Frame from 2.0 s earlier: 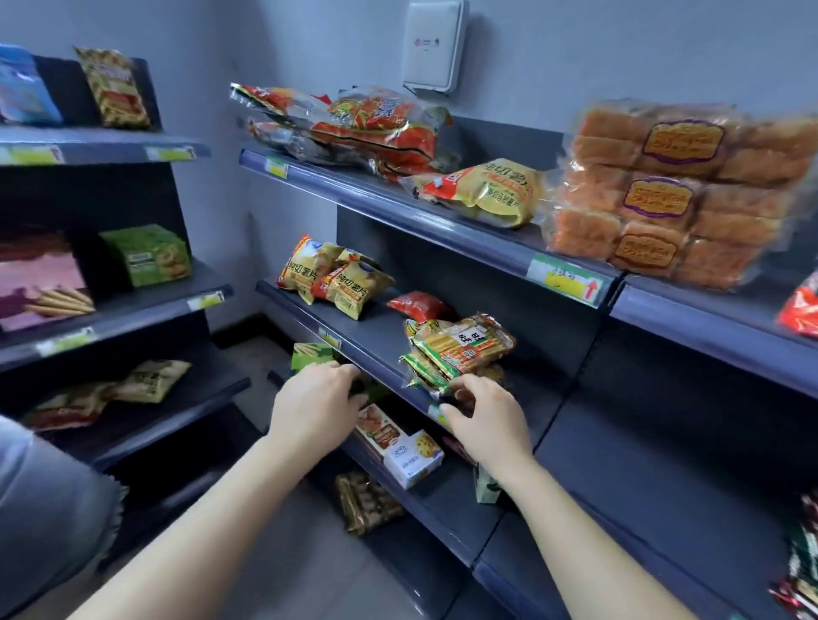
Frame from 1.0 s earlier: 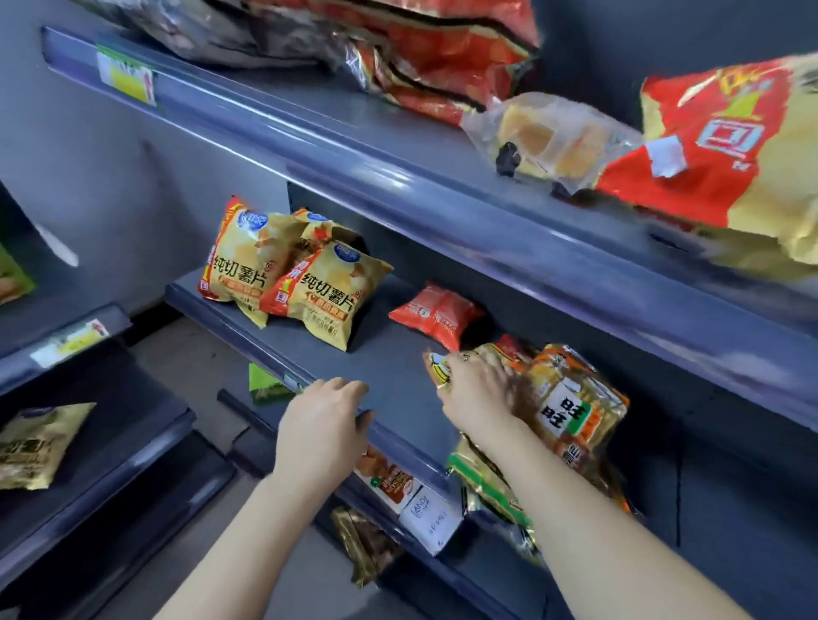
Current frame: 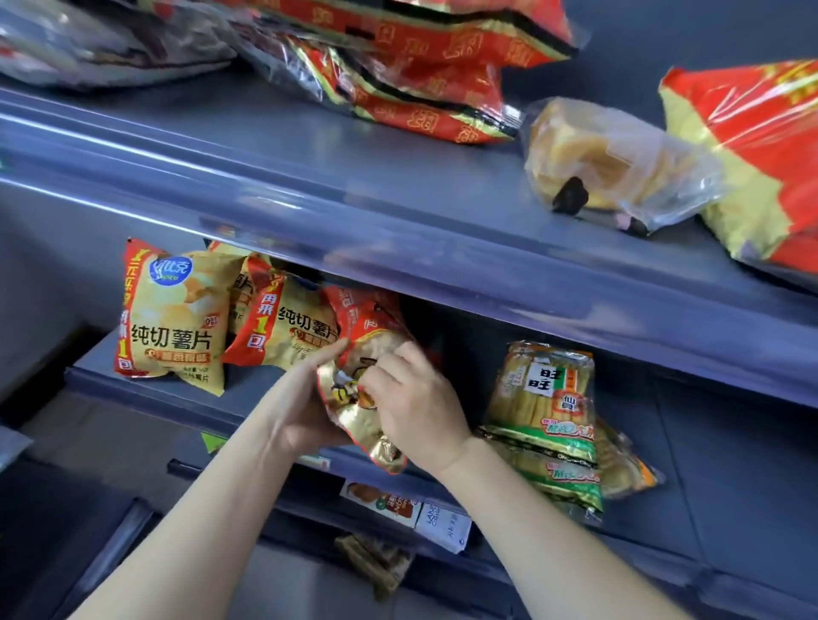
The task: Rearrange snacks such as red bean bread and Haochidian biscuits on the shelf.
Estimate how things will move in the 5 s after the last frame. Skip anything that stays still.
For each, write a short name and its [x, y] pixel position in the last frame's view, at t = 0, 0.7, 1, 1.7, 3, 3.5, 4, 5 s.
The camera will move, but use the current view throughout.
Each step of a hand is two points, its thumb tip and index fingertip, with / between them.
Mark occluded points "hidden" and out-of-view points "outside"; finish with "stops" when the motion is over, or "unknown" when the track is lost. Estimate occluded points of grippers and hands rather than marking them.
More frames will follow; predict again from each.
red Wangzai mini bun snack bag: [368, 371] [463, 446] [561, 562] outside hidden hidden outside hidden
left hand: [351, 339]/[388, 365] [488, 585]/[455, 465] [555, 602]/[517, 524] unknown
right hand: [379, 372]/[372, 387] [518, 482]/[507, 482] [678, 595]/[629, 589] unknown

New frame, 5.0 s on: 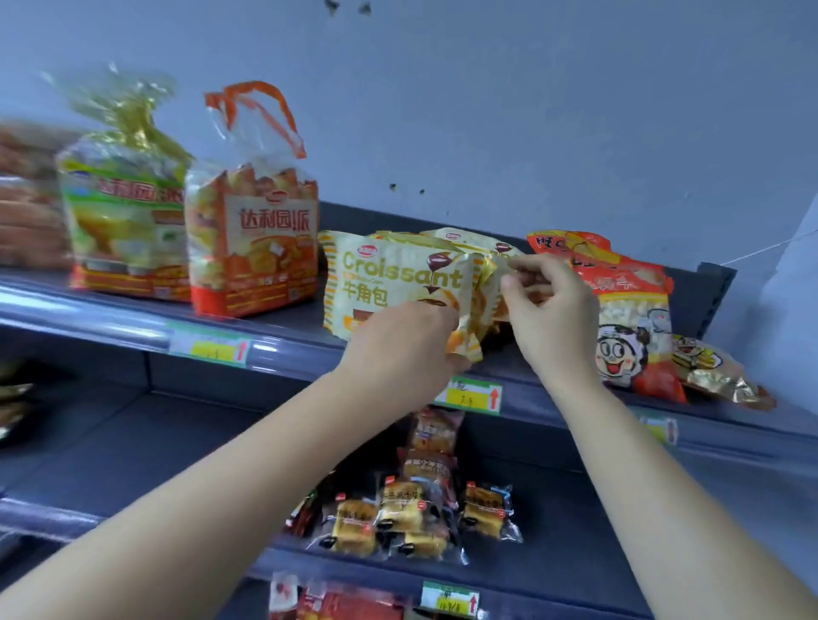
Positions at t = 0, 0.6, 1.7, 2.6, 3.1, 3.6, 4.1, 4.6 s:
left hand: [469, 351]/[447, 325] outside outside outside outside outside outside outside
right hand: [509, 273]/[506, 265] outside outside outside outside outside outside outside

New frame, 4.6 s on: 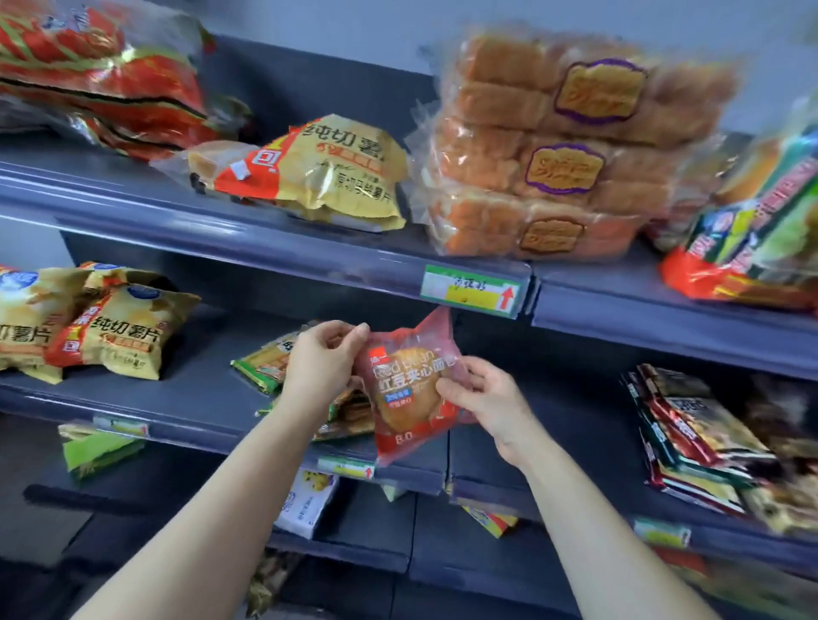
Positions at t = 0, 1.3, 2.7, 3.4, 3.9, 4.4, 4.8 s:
pink red bean bread packet: [409, 384] outside outside stops
left hand: [367, 323]/[369, 341] outside outside/[814, 461] outside outside [813, 445]/[793, 444] [791, 440]/[774, 439]
right hand: [434, 386]/[438, 371] outside outside outside outside outside outside

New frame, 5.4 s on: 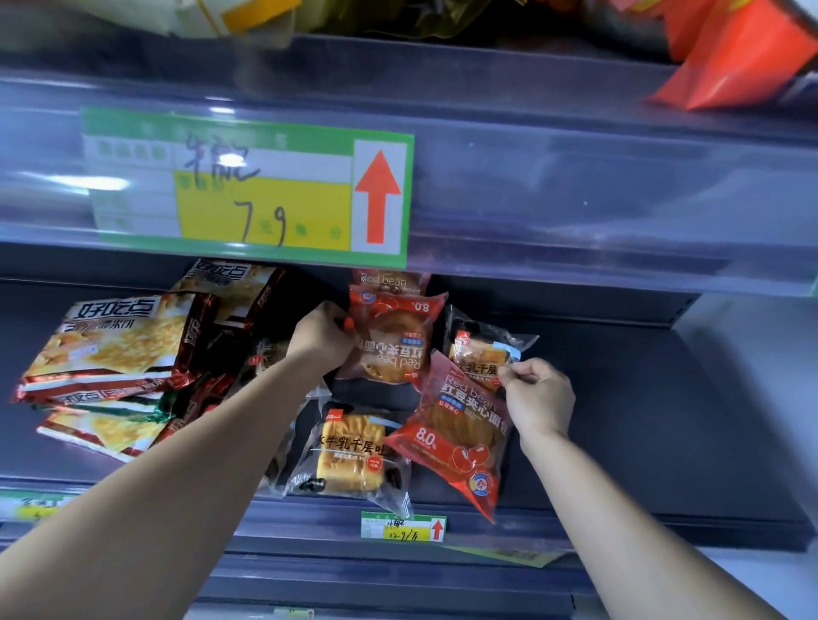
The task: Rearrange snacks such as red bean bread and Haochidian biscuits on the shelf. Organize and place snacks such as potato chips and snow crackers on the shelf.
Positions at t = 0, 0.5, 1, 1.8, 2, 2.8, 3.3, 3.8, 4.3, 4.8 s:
pink red bean bread packet: [458, 428] [456, 430] [404, 343] [313, 329] [308, 330] [312, 343] [310, 335] [384, 336] [391, 351] [390, 352]
pink red bean bread packet: [394, 337] [389, 335] [386, 343] [381, 356] [382, 327] [371, 312] [383, 325] [370, 314] [355, 301] [355, 301]
clear milk toast packet: [483, 354] [477, 352] [511, 333] [466, 357] stops
clear milk toast packet: [271, 360] [271, 360] [271, 360] [271, 360] [271, 360] [271, 360] [271, 360] [271, 360] [268, 360] [250, 346]
left hand: [353, 332]/[345, 320] [475, 401]/[418, 407] [374, 324]/[376, 324] [260, 323]/[262, 321] [251, 322]/[256, 321] [246, 333]/[251, 339] [240, 335]/[245, 347] [315, 339]/[319, 339] [297, 380]/[266, 337] [261, 352]/[255, 359]
right hand: [501, 365]/[504, 370] [497, 365]/[499, 368] [530, 348]/[533, 357] [406, 375]/[415, 385] [424, 330]/[424, 330] [384, 333]/[402, 289] [393, 319]/[422, 325] [387, 323]/[405, 329] [369, 386]/[400, 343] [367, 385]/[397, 346]

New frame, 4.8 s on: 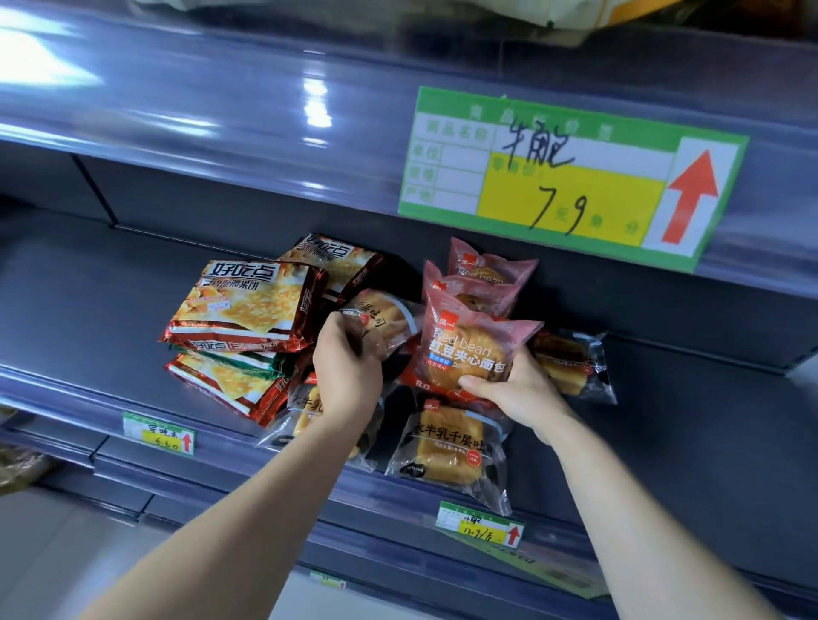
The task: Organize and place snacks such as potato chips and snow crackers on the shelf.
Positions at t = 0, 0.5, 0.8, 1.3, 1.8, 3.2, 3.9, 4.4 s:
pink red bean bread packet: [468, 350] [455, 348] [459, 353] [448, 352] stops
clear milk toast packet: [381, 322] [394, 276] [435, 271] [565, 304] [582, 334] [559, 345] [575, 335] [577, 325]
left hand: [365, 330]/[362, 335] [379, 293]/[370, 311] [422, 292]/[413, 306] [527, 330]/[505, 301] [548, 331]/[536, 332] [545, 364]/[524, 354] [559, 374]/[521, 339] [547, 410]/[532, 377]
right hand: [457, 379]/[487, 345] [448, 370]/[484, 339] [454, 356]/[510, 333] [583, 306]/[608, 305] [638, 325]/[620, 338] [589, 336]/[596, 330] [567, 359]/[597, 324] [557, 379]/[574, 373]

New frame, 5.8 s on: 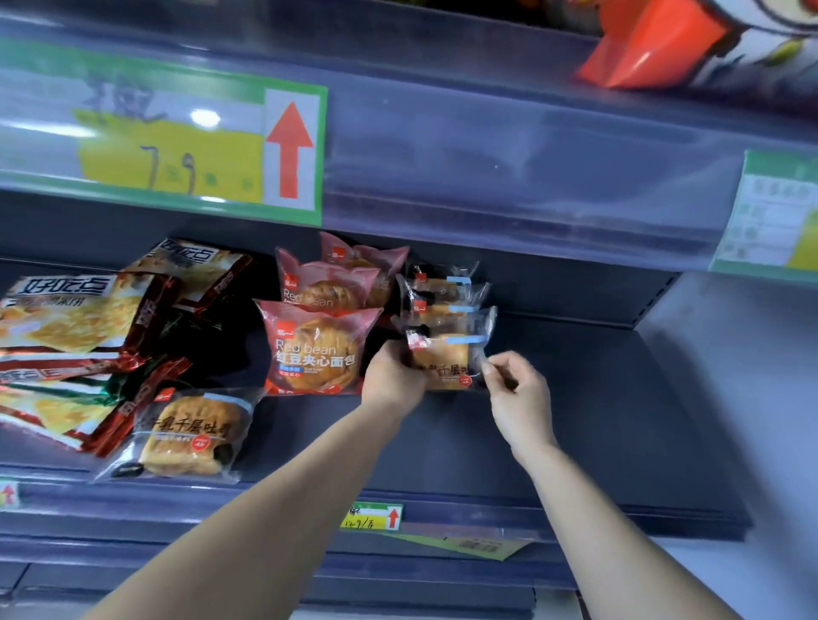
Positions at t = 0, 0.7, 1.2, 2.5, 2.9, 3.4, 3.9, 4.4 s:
clear milk toast packet: [447, 354] [435, 349] [433, 330] stops
clear milk toast packet: [188, 435] [188, 435] [188, 435] [435, 376] [445, 376] [447, 368] [436, 380] [413, 381]
left hand: [437, 376]/[422, 357] [404, 362]/[405, 340] [296, 385]/[310, 367] [403, 385]/[398, 367] [421, 404]/[403, 354] [438, 405]/[407, 352] [344, 347]/[334, 308] [273, 363]/[280, 339]
right hand: [486, 365]/[481, 373] [476, 347]/[471, 355] [334, 399]/[333, 413] [453, 410]/[450, 395] [432, 411]/[463, 368] [446, 403]/[454, 341] [427, 384]/[490, 323] [394, 379]/[407, 352]

